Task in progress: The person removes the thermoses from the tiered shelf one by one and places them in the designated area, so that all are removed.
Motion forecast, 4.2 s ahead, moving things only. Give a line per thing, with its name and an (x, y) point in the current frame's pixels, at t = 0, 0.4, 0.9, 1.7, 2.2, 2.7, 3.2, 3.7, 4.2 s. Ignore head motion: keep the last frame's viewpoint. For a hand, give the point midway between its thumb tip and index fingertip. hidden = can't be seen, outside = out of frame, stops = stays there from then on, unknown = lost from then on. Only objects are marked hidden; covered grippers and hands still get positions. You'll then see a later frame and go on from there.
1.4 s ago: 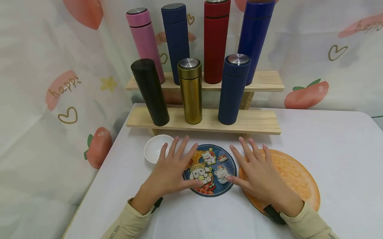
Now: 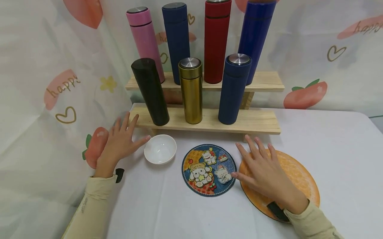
navy thermos with silver top: (233, 89) (233, 89) (233, 89) (233, 89) (233, 89) (233, 89) (245, 90) (271, 89) (300, 86)
right hand: (241, 158) (242, 157) (247, 151) (256, 100) (241, 90) (237, 91) (249, 90) (271, 91) (298, 90)

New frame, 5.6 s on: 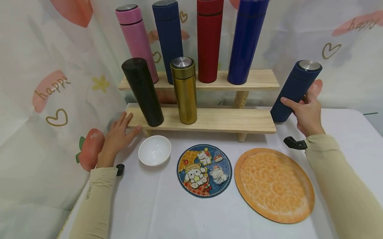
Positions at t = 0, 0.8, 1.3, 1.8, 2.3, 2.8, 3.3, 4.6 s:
right hand: (294, 93) (289, 87) (291, 89) (311, 80) (298, 68) (244, 75) (207, 87) (194, 93)

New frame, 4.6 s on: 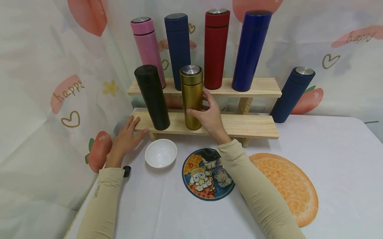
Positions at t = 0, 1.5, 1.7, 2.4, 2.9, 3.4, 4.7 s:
gold thermos: (192, 98) (250, 94) (262, 93) (306, 95) (325, 100) (328, 98) (313, 96)
right hand: (201, 98) (257, 95) (267, 94) (306, 98) (327, 102) (330, 99) (318, 98)

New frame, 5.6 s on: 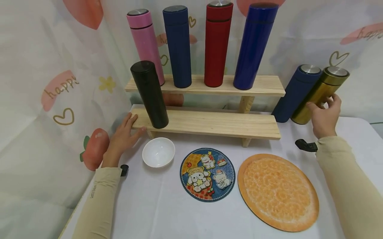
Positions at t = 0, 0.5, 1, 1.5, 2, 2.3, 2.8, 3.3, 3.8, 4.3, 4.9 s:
black thermos: (151, 95) (151, 95) (151, 95) (151, 95) (151, 95) (151, 95) (151, 95) (151, 95) (152, 95) (158, 93) (185, 92)
right hand: (324, 97) (345, 88) (300, 91) (247, 95) (206, 98) (189, 97) (166, 91) (157, 92) (157, 92) (164, 90) (190, 89)

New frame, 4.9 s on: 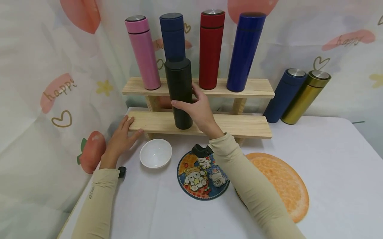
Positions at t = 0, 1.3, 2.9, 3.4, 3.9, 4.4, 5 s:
black thermos: (181, 94) (247, 94) (324, 100) (336, 101) (336, 98) (332, 96) (329, 95)
right hand: (186, 91) (250, 90) (323, 97) (335, 98) (334, 95) (330, 94) (330, 95)

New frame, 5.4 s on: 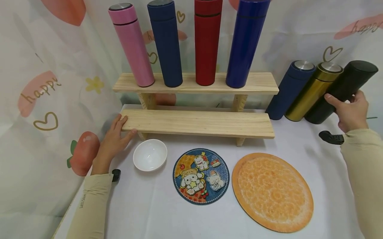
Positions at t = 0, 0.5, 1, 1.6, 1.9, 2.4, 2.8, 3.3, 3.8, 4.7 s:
black thermos: (340, 92) (340, 93) (347, 94) stops
glossy royal blue thermos: (246, 42) (246, 42) (246, 42) (246, 42) (246, 42) (246, 42) (246, 43) (245, 43) (259, 40) (296, 50)
right hand: (340, 89) (346, 95) (371, 84) (362, 52) (318, 44) (268, 40) (254, 39) (253, 41) (267, 39) (307, 50)

